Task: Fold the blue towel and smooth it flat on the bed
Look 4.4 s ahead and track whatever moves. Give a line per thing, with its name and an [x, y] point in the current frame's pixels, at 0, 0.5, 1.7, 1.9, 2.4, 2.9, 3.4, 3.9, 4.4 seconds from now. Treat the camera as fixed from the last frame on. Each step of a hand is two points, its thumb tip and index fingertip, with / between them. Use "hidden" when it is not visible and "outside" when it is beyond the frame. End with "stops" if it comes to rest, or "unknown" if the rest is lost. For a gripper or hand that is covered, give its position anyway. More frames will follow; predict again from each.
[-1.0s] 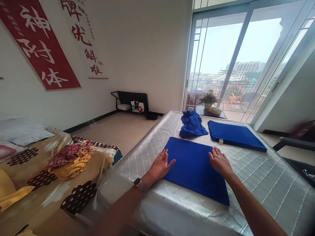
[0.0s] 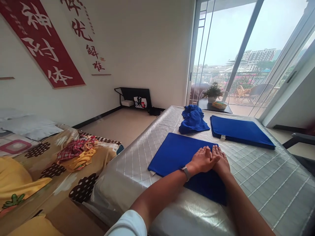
blue towel: [186, 161] [191, 163] stops
left hand: [218, 157]/[210, 147] [183, 145]/[176, 137] [204, 145]/[198, 138] [187, 139]/[181, 134] [178, 137]/[172, 132] [178, 137]/[172, 132] [178, 137]/[172, 132] [177, 137]/[172, 132] [180, 148]/[176, 149]
right hand: [211, 154]/[214, 147] [211, 151]/[214, 146] [210, 151]/[214, 146] [210, 151]/[214, 147] [211, 152]/[215, 147] [210, 151]/[215, 147] [210, 151]/[213, 146] [213, 166]/[209, 165] [218, 203]/[215, 201]

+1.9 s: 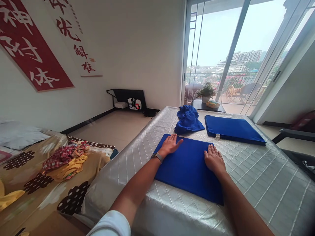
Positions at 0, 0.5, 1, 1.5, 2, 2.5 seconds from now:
left hand: [182, 140]/[176, 135] [173, 138]/[167, 133] [173, 138]/[167, 134] [173, 138]/[168, 134] [173, 138]/[167, 134] [175, 149]/[172, 151]
right hand: [206, 151]/[210, 146] [206, 151]/[210, 146] [206, 151]/[210, 146] [206, 151]/[208, 145] [208, 166]/[205, 165] [215, 203]/[212, 201]

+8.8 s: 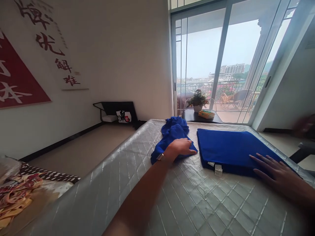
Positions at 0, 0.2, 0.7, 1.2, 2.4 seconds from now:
left hand: [197, 155]/[192, 149] [184, 157]/[180, 149] [184, 157]/[184, 154] [185, 158]/[184, 154] [185, 151]/[187, 148]

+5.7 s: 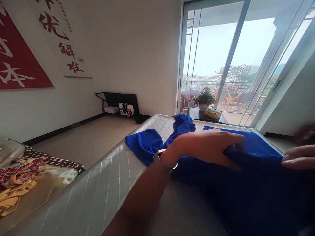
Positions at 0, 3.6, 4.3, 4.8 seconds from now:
blue towel: [231, 180] hidden [194, 230] outside
left hand: [243, 171]/[237, 158] outside [134, 158]/[129, 160] [141, 156]/[144, 154]

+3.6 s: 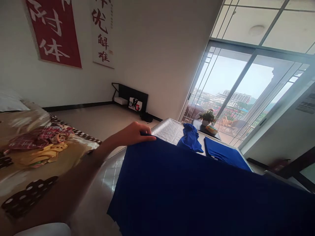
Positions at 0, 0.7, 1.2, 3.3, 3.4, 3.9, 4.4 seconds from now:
blue towel: [202, 193] [192, 189] [197, 192] [195, 191] stops
left hand: [156, 138]/[149, 140] [161, 144]/[156, 145] [167, 144]/[168, 143] [163, 148]/[162, 143] unknown

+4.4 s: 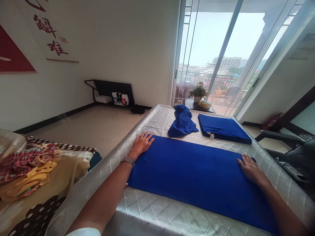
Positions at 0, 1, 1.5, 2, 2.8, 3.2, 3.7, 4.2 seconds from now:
left hand: [154, 140]/[153, 134] [190, 150]/[186, 142] [154, 140]/[149, 135] stops

